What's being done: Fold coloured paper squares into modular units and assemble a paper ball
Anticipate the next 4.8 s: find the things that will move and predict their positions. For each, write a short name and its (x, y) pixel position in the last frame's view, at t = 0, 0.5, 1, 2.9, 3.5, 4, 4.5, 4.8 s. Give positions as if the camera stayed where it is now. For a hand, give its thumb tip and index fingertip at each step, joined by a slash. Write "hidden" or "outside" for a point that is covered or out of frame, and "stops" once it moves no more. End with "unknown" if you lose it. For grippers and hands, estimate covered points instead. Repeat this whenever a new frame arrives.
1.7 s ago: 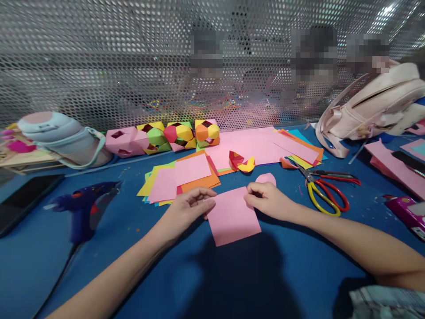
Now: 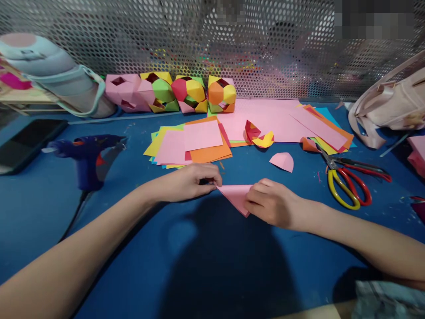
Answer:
left hand: (217, 186)/(219, 191) (216, 186)/(218, 191) (215, 186)/(217, 191) (215, 178)/(215, 185) (240, 215)/(246, 211) (243, 222)/(253, 210) (240, 220)/(252, 212) (238, 219)/(250, 214)
right hand: (247, 207)/(252, 211) (246, 210)/(252, 211) (248, 211)/(253, 215) (252, 215)/(246, 211) (255, 212)/(253, 214) unknown

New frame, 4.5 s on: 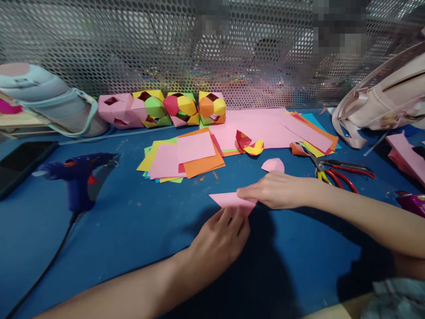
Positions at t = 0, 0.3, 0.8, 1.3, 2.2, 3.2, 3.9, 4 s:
pink paper square: (236, 202) (239, 200) (243, 202) (239, 206) (244, 197) (246, 210) (240, 211) (240, 212)
left hand: (236, 228)/(247, 219) (234, 228)/(246, 221) (238, 218)/(246, 205) (229, 215)/(225, 203) (233, 198)/(230, 199) (227, 195)/(227, 200) (221, 193)/(223, 201) (221, 193)/(222, 202)

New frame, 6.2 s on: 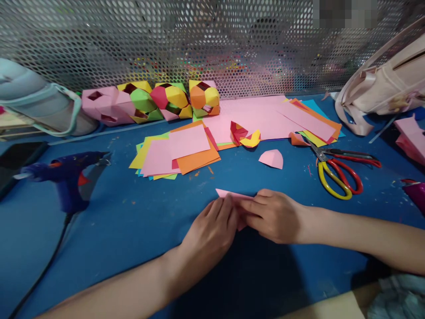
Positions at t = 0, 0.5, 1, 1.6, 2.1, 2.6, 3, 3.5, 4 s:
pink paper square: (239, 205) (241, 208) (244, 207) (244, 209) (240, 206) (241, 206) (239, 198) (242, 199) (244, 213)
left hand: (232, 218)/(236, 210) (229, 214)/(228, 207) (233, 212)/(222, 207) (241, 227)/(242, 194) (234, 214)/(240, 191) (228, 194)/(228, 200) (225, 191)/(222, 188) (227, 194)/(226, 187) (225, 202)/(238, 194)
right hand: (248, 223)/(245, 221) (261, 216)/(258, 212) unknown

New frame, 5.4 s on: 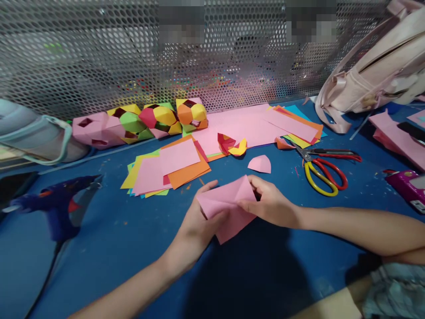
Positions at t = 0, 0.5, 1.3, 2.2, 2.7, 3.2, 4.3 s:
pink paper square: (230, 207) (233, 212) (237, 218) (233, 201) stops
left hand: (226, 206)/(215, 183) (220, 207)/(224, 186) (222, 214)/(236, 197) (227, 194)/(227, 187) (226, 193)/(227, 189) (228, 195)/(225, 188) (229, 193)/(226, 192)
right hand: (239, 203)/(235, 186) (242, 200)/(230, 188) (238, 202)/(232, 200) (243, 191)/(243, 169) (243, 190)/(239, 174) (243, 191)/(239, 174) (242, 191)/(241, 182)

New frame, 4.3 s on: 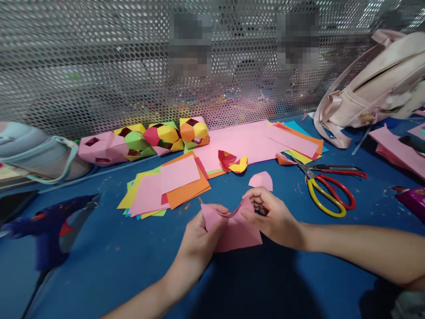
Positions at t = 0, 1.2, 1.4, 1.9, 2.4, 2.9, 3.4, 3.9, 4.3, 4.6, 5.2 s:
pink paper square: (234, 227) (231, 220) (228, 217) (233, 228) (232, 234) (234, 235) (229, 226) (227, 226) (225, 229) (225, 233) (225, 228)
left hand: (229, 214)/(226, 213) (225, 211)/(231, 202) (223, 208)/(228, 200) (228, 214)/(235, 213) (233, 216)/(238, 222) (233, 220)/(232, 234) (227, 208)/(224, 222) (225, 213)/(233, 218) (216, 222)/(235, 217) (225, 213)/(234, 222) (219, 217)/(234, 216)
right hand: (243, 213)/(242, 202) (240, 206)/(252, 208) (239, 208)/(249, 209) (241, 210)/(241, 216) (241, 227)/(231, 221) (238, 220)/(239, 223) (231, 206)/(233, 211) (234, 208)/(224, 214) (237, 216)/(228, 222) (236, 220)/(229, 224) (229, 213)/(228, 212)

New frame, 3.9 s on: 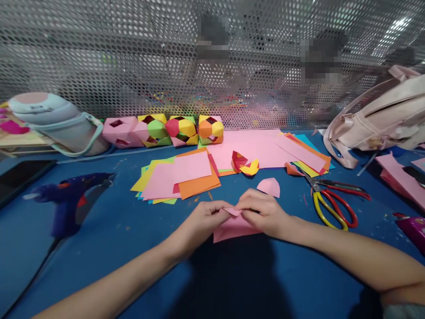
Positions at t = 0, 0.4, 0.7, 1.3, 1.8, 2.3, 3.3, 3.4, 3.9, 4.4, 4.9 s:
left hand: (235, 211)/(241, 217) (225, 218)/(242, 217) (235, 211)/(242, 221) (229, 214)/(242, 215) (225, 220)/(242, 213) (235, 209)/(241, 223) (232, 211)/(232, 228) (232, 211)/(233, 227) (231, 214)/(234, 225) (227, 223)/(240, 217) (228, 219)/(239, 217)
right hand: (243, 208)/(233, 212) (244, 216)/(234, 220) (244, 220)/(235, 223) (239, 212)/(237, 211) (237, 213)/(236, 214) (236, 214)/(232, 217) (240, 211)/(236, 214) (240, 210)/(236, 214) (241, 212)/(234, 215) (240, 209)/(237, 218) (241, 209)/(238, 217)

